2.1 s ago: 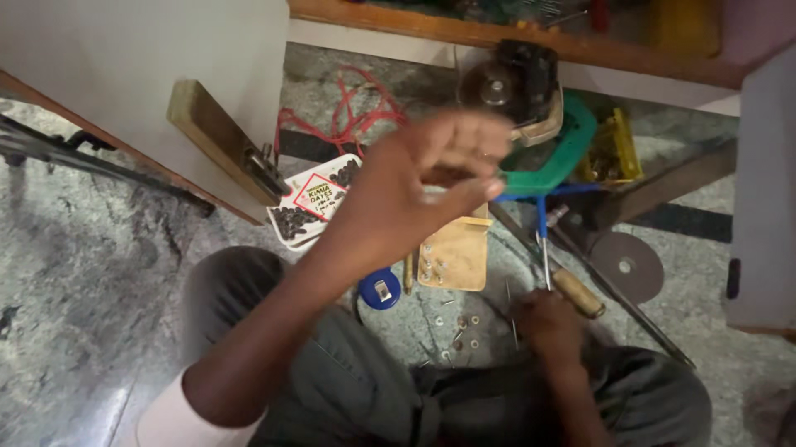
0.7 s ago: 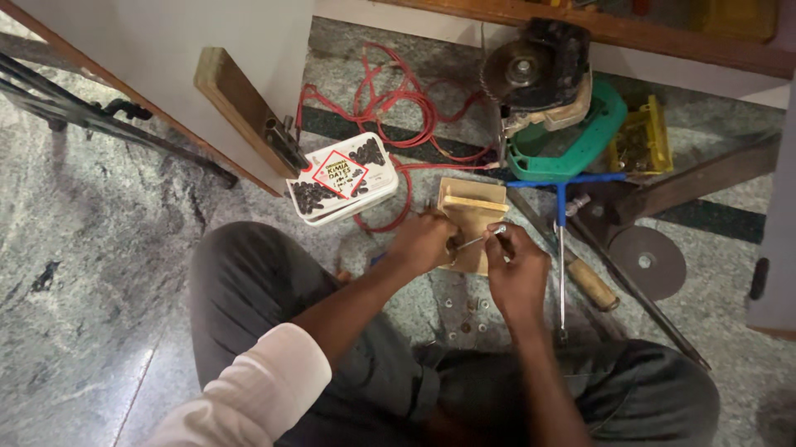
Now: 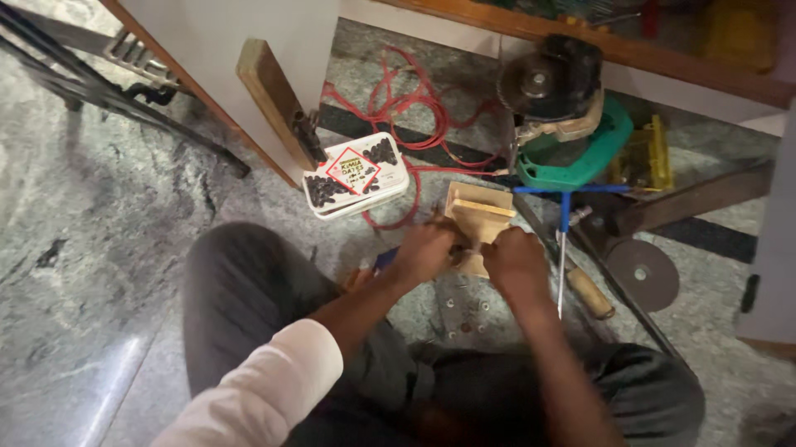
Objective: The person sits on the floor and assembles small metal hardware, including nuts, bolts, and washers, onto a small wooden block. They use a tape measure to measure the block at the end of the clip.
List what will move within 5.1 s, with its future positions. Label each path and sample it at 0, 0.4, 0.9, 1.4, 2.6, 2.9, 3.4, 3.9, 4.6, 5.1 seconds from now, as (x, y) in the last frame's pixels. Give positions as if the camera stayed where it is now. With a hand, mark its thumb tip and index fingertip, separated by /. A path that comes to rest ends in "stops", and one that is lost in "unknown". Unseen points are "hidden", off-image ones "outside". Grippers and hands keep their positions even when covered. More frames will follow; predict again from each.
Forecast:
thin metal screwdriver: (476, 252) (472, 244) hidden hidden (463, 242) hidden hidden hidden (491, 254) (465, 246)
left hand: (456, 256)/(466, 246) (456, 254)/(462, 246) (458, 255)/(463, 248) (459, 253)/(458, 247) (468, 256)/(458, 246) (469, 260)/(461, 246) (467, 263)/(458, 252) (466, 260)/(463, 251) (464, 255)/(460, 247) (435, 261)/(425, 264)
right hand: (483, 241)/(497, 248) (478, 242)/(475, 236) (471, 247)/(460, 232) (465, 243)/(457, 230) (468, 242)/(461, 225) (468, 241)/(459, 220) (467, 248)/(449, 217) (464, 250)/(452, 224) (491, 256)/(491, 253) (458, 263)/(457, 252)

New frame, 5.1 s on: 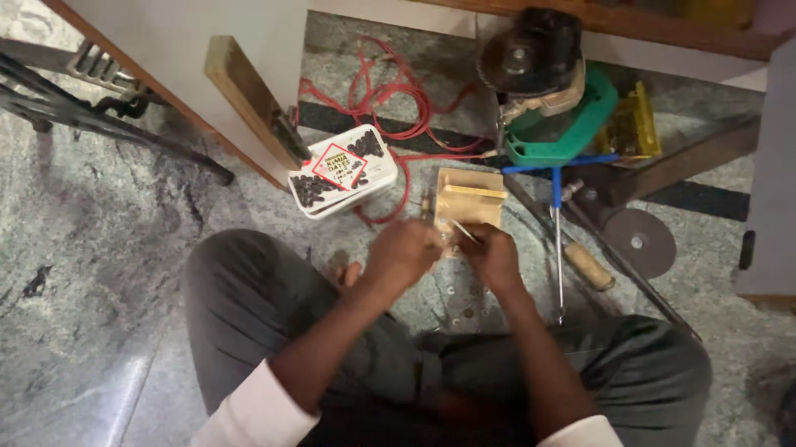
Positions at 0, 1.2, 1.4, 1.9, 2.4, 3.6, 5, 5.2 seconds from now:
thin metal screwdriver: (465, 232) (484, 249) (498, 248) hidden hidden (468, 227) hidden hidden
left hand: (437, 248)/(428, 252) (447, 250)/(455, 237) (446, 250)/(457, 236) (430, 243)/(444, 230) (412, 244)/(428, 218) (446, 245)/(453, 240) (455, 244)/(449, 238) (457, 247)/(449, 238)
right hand: (460, 249)/(458, 239) (488, 257)/(488, 245) (493, 251)/(487, 239) (486, 306)/(478, 292) (524, 301)/(522, 285) (465, 226)/(478, 212) (450, 228)/(442, 209) (457, 229)/(446, 205)

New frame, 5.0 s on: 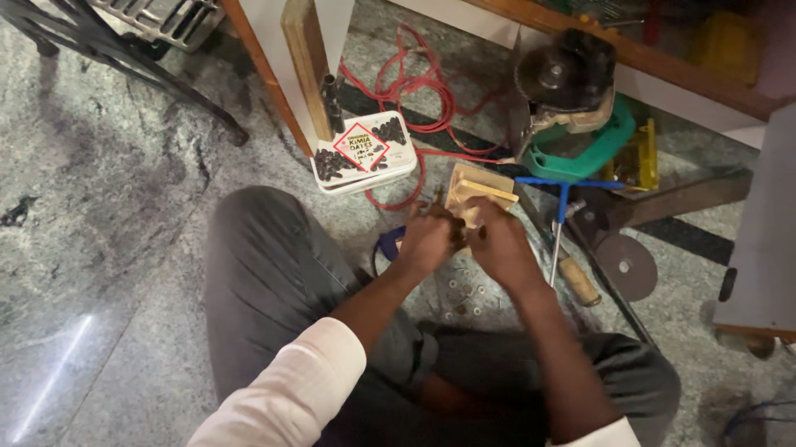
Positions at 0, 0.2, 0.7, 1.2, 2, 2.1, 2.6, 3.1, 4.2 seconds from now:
thin metal screwdriver: hidden hidden (488, 224) (478, 230) (479, 230) (477, 226) (480, 231) (474, 228) (465, 247)
left hand: (462, 241)/(457, 234) (464, 244)/(457, 234) (464, 245)/(456, 236) (462, 241)/(457, 233) (456, 238)/(452, 233) (457, 240)/(451, 234) (457, 241)/(451, 236) (453, 240)/(452, 237) (434, 305)/(426, 279)
right hand: (472, 223)/(468, 203) (476, 225)/(471, 200) (475, 221)/(481, 217) (469, 230)/(473, 225) (466, 231)/(471, 224) (467, 234)/(472, 219) (471, 237)/(474, 214) (470, 237)/(471, 223) (465, 248)/(468, 240)

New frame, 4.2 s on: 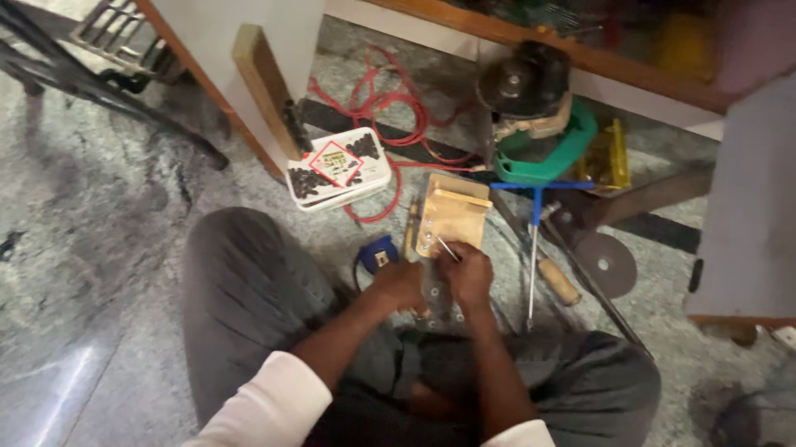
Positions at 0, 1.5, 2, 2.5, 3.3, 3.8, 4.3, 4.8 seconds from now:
thin metal screwdriver: (448, 250) (454, 227) (448, 225) (447, 236) (439, 223) stops
left hand: (422, 309)/(413, 284) (428, 245)/(431, 239) (428, 241)/(427, 235) stops
right hand: (447, 251)/(450, 242) (439, 232)/(445, 225) (439, 233)/(443, 214) (431, 230)/(437, 219) (434, 232)/(435, 213) (436, 229)/(438, 215) (433, 232)/(434, 221) (437, 231)/(443, 217)

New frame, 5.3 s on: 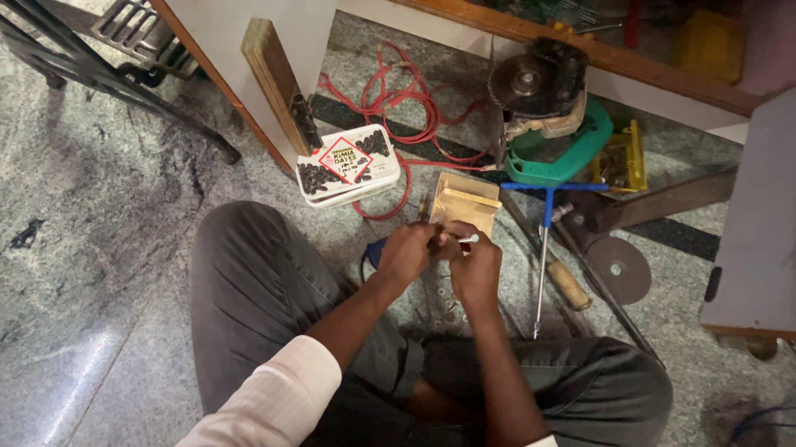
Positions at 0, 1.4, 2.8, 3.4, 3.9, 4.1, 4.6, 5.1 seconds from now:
thin metal screwdriver: (468, 240) (511, 235) (459, 222) (450, 215) (456, 214) (450, 214) (452, 218) (456, 220)
left hand: (436, 239)/(435, 238) (436, 273)/(435, 274) (433, 231)/(435, 228) (434, 228)/(433, 225) (433, 230)/(434, 226) (435, 231)/(436, 229) (436, 225)/(441, 220) (433, 235)/(437, 228)
right hand: (446, 234)/(453, 224) (508, 232)/(511, 223) (445, 219)/(452, 211) (446, 221)/(448, 207) (451, 221)/(453, 211) (447, 223)/(449, 208) (445, 220)/(449, 209) (462, 225)/(458, 214)

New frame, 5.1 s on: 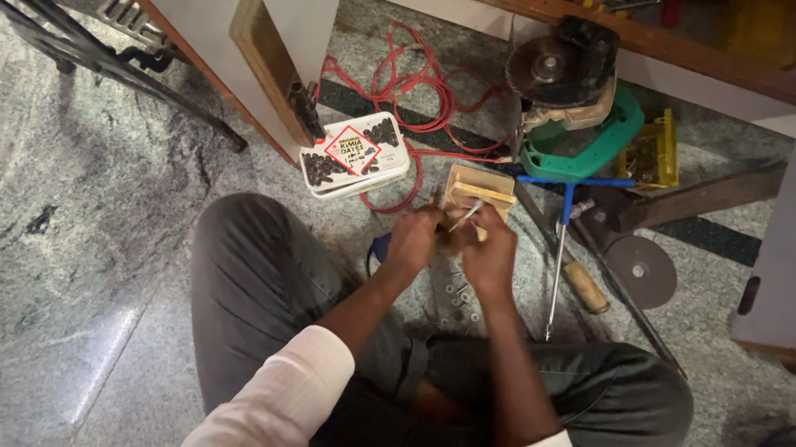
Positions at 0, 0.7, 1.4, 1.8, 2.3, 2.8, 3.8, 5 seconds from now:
thin metal screwdriver: (465, 217) (513, 240) (514, 243) (500, 226) (473, 204) (478, 207) (467, 200) (475, 206)
left hand: (442, 231)/(447, 224) (441, 241)/(444, 238) (446, 264)/(448, 259) (444, 244)/(440, 239) (450, 222)/(454, 214) (450, 214)/(455, 208) stops
right hand: (472, 223)/(467, 212) (509, 239)/(516, 229) (511, 246)/(517, 231) (497, 226)/(505, 221) (471, 202)/(478, 200) (465, 198)/(469, 188) (462, 205)/(461, 191) (463, 206)/(468, 186)

